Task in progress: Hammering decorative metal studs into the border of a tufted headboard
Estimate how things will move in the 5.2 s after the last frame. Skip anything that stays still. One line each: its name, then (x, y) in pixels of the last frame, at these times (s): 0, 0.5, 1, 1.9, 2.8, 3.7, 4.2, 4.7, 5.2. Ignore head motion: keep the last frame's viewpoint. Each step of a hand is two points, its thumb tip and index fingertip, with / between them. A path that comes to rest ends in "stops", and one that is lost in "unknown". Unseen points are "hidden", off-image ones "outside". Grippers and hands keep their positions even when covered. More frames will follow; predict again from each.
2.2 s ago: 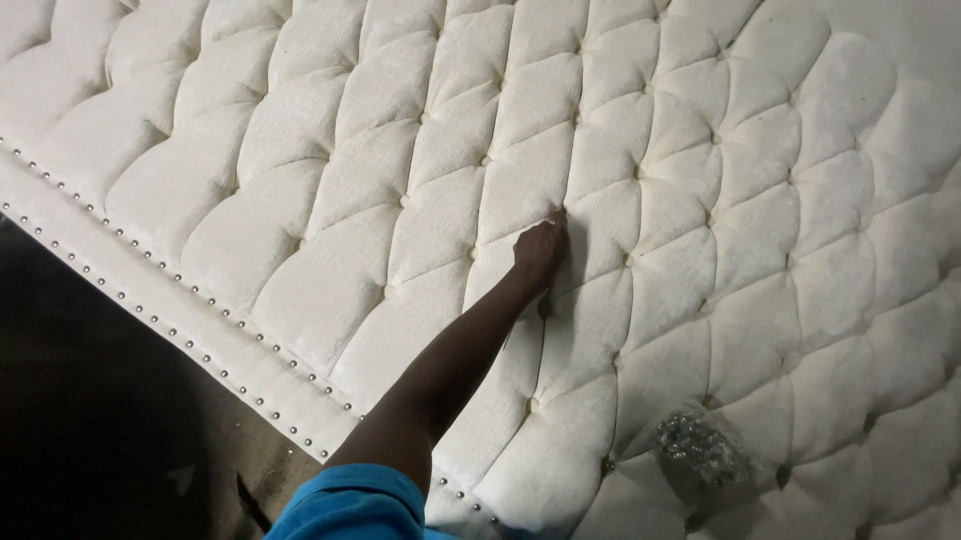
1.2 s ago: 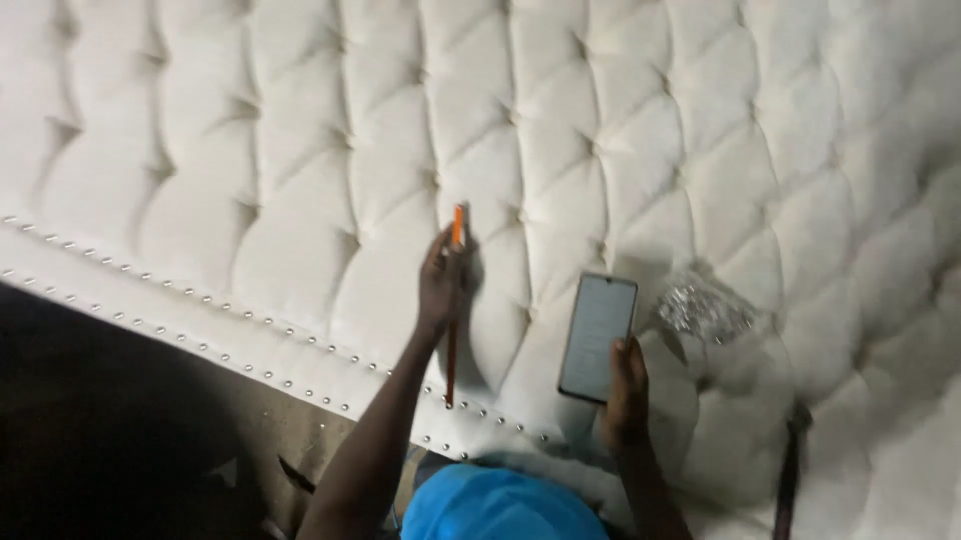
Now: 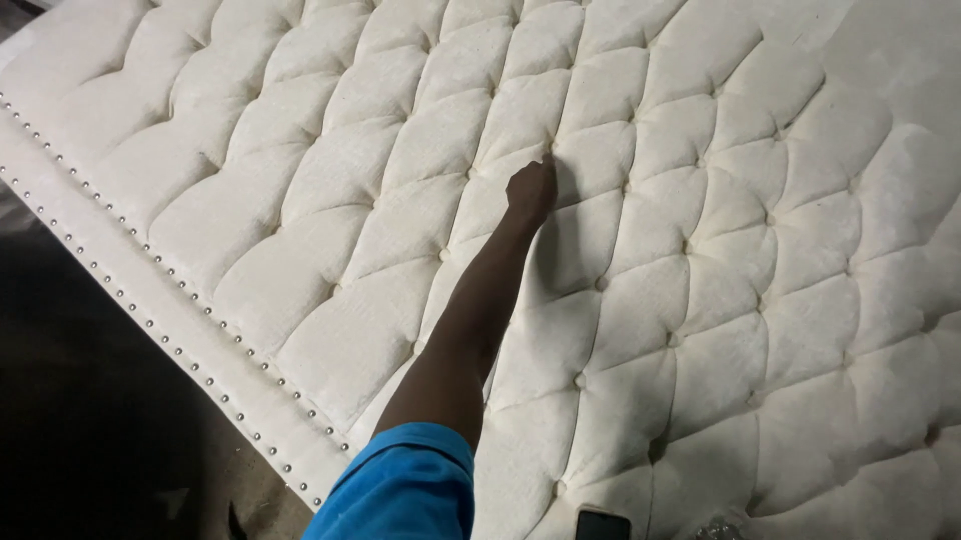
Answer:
orange hacksaw blade: hidden hidden hidden outside (696, 426) outside outside outside outside
left hand: (552, 178)/(549, 156) (551, 212)/(544, 214) (532, 253)/(531, 250) outside/(533, 519) (552, 472)/(547, 427) (547, 480)/(541, 434) (532, 510)/(531, 468) outside/(519, 497) outside/(518, 519)

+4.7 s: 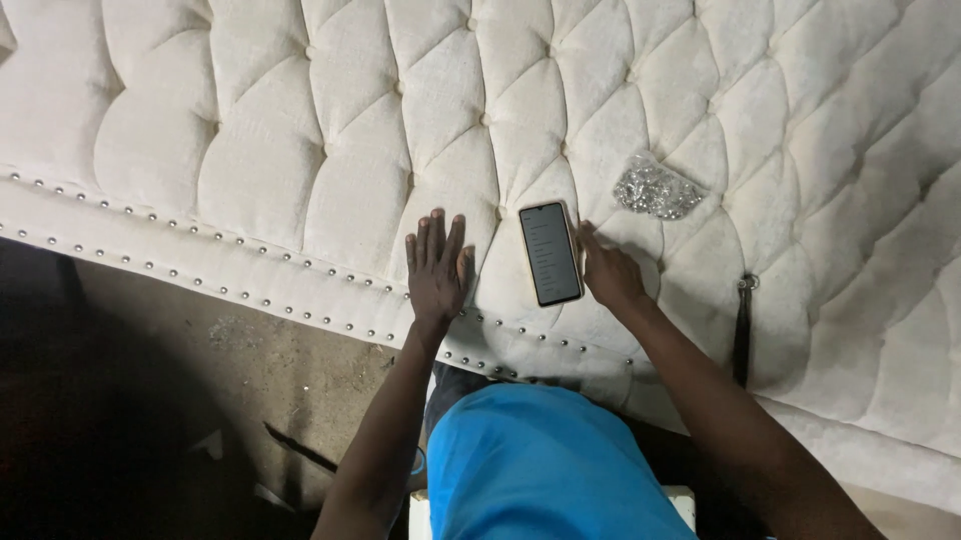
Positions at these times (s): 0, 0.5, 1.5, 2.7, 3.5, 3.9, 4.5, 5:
orange hacksaw blade: (615, 300) (619, 346) (679, 410) (677, 237) (694, 317) (658, 284) (588, 297) (591, 316)
clear plastic bag of metal studs: (658, 189) (658, 189) (658, 189) (491, 140) (457, 201) (444, 230) stops
left hand: (471, 251)/(461, 218) (477, 264)/(466, 232) (572, 273)/(572, 222) (524, 128)/(493, 123) (472, 189)/(448, 182) (456, 213)/(432, 206) (446, 217)/(424, 208) (454, 216)/(430, 209)
right hand: (591, 260)/(585, 225) (595, 289)/(592, 267) (674, 343)/(670, 316) (666, 215)/(659, 182) (683, 292)/(672, 262) (659, 227)/(659, 201) (588, 241)/(606, 222) (585, 268)/(596, 247)

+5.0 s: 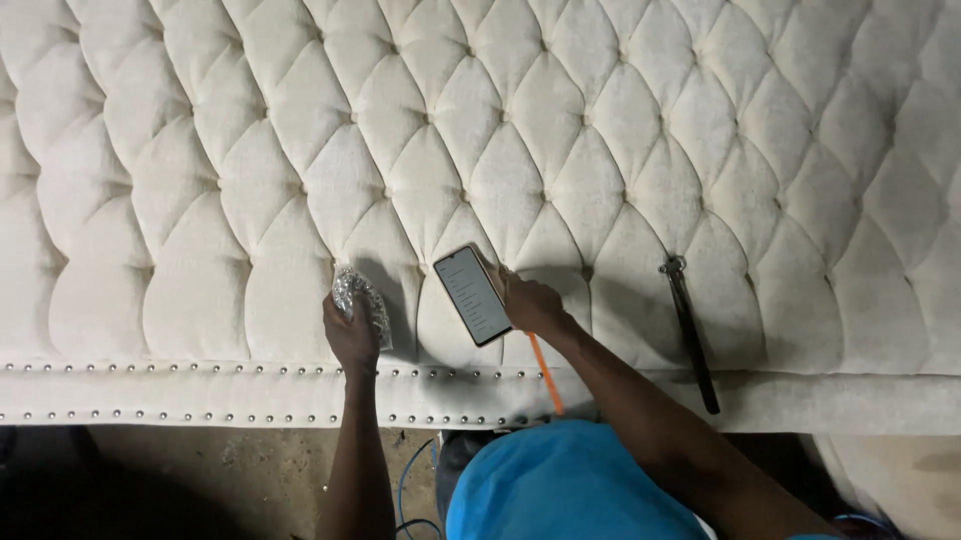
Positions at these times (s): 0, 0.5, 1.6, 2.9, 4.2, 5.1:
orange hacksaw blade: (533, 342) (574, 207) (604, 252) (681, 203) (676, 237) (589, 212)
right hand: (512, 299)/(520, 276) (538, 165)/(525, 145) (566, 216)/(556, 192) (654, 168)/(650, 153) (651, 216)/(641, 203) (573, 162)/(578, 157)

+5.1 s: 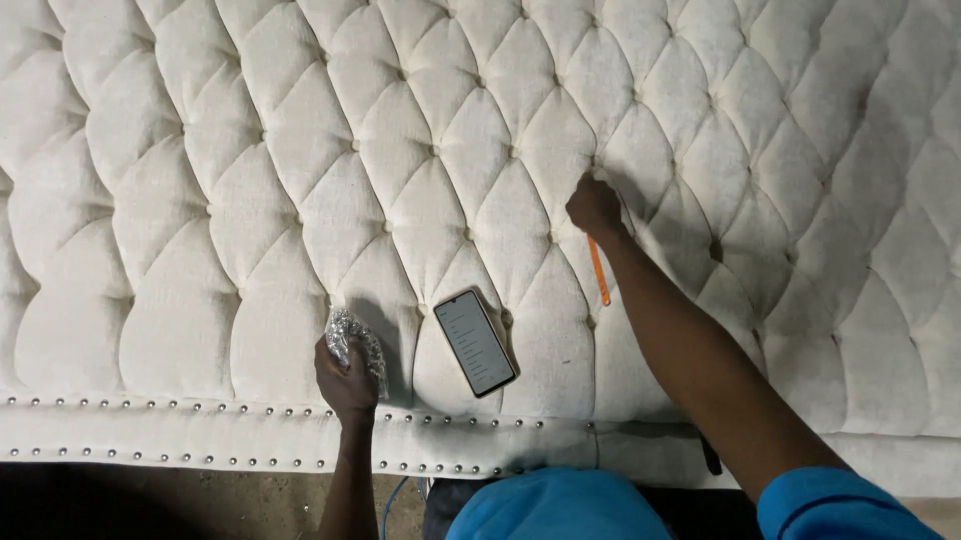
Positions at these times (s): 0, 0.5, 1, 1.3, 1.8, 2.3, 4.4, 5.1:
orange hacksaw blade: (593, 249) (548, 325) (704, 370) (744, 345) (734, 392) (756, 427) (724, 344) (793, 499)
right hand: (579, 198)/(584, 192) (534, 270)/(555, 235) (674, 294)/(671, 267) (733, 287)/(724, 262) (701, 322)/(702, 300) (708, 363)/(696, 342) (693, 266)/(693, 243) (771, 410)/(762, 369)

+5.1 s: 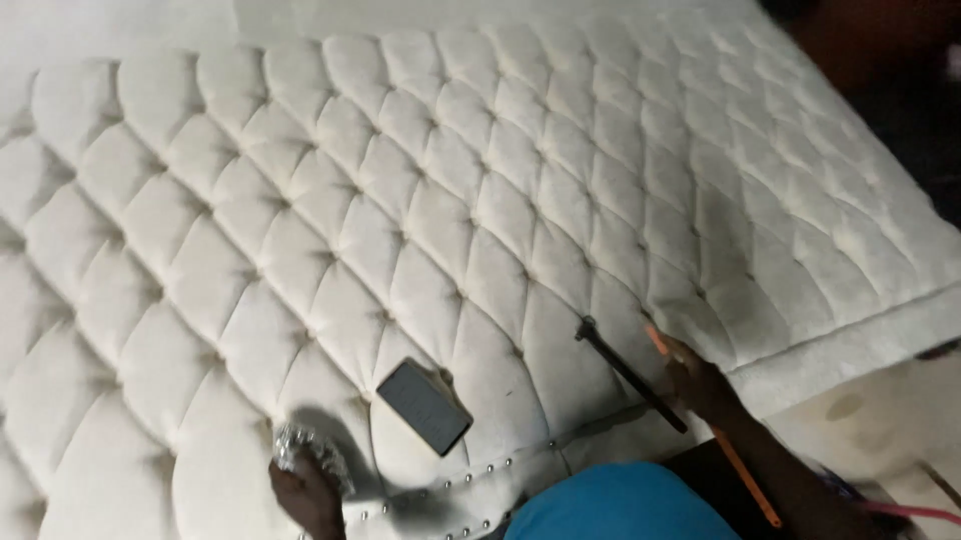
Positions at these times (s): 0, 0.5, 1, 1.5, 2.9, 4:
orange hacksaw blade: (715, 428) (719, 355) (774, 369) (737, 320) stops
clear plastic bag of metal studs: (312, 455) (290, 511) (497, 408) (612, 315) (638, 383) (625, 413)
left hand: (299, 450)/(289, 451) (262, 523)/(277, 500) (480, 401)/(488, 394) (604, 310)/(589, 308) (607, 383)/(604, 369) (598, 390)/(605, 371)
right hand: (669, 363)/(655, 335) (695, 336)/(691, 321) (749, 333)/(748, 308) (709, 309)/(708, 284) (655, 352)/(635, 356) (655, 423)/(668, 416)

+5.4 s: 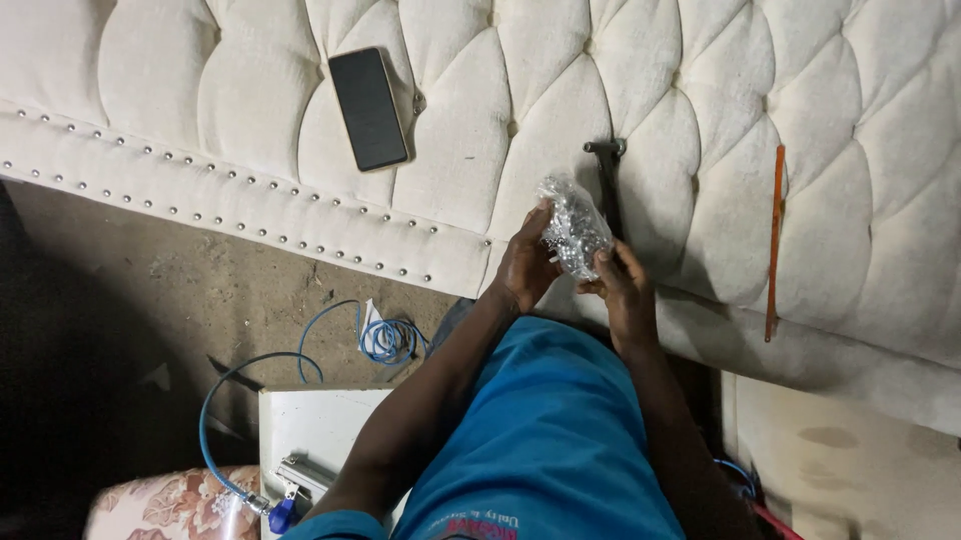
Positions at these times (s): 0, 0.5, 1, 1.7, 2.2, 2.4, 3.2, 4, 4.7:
clear plastic bag of metal studs: (574, 228) (569, 240) (548, 231) (532, 255) (529, 264) (522, 262) (597, 254) (592, 246) (581, 241)
left hand: (548, 207)/(561, 205) (545, 225)/(550, 224) (537, 244)/(539, 222) (523, 226)/(555, 214) (517, 226)/(553, 218) (512, 233)/(534, 217) (551, 217)/(582, 223) (561, 229)/(583, 233) (573, 224)/(586, 232)
right hand: (594, 251)/(598, 231) (592, 257)/(586, 257) (562, 231)/(568, 226) (551, 272)/(553, 280) (542, 291)/(553, 299) (528, 289)/(544, 281) (615, 264)/(615, 262) (591, 269)/(614, 278) (590, 258)/(605, 273)

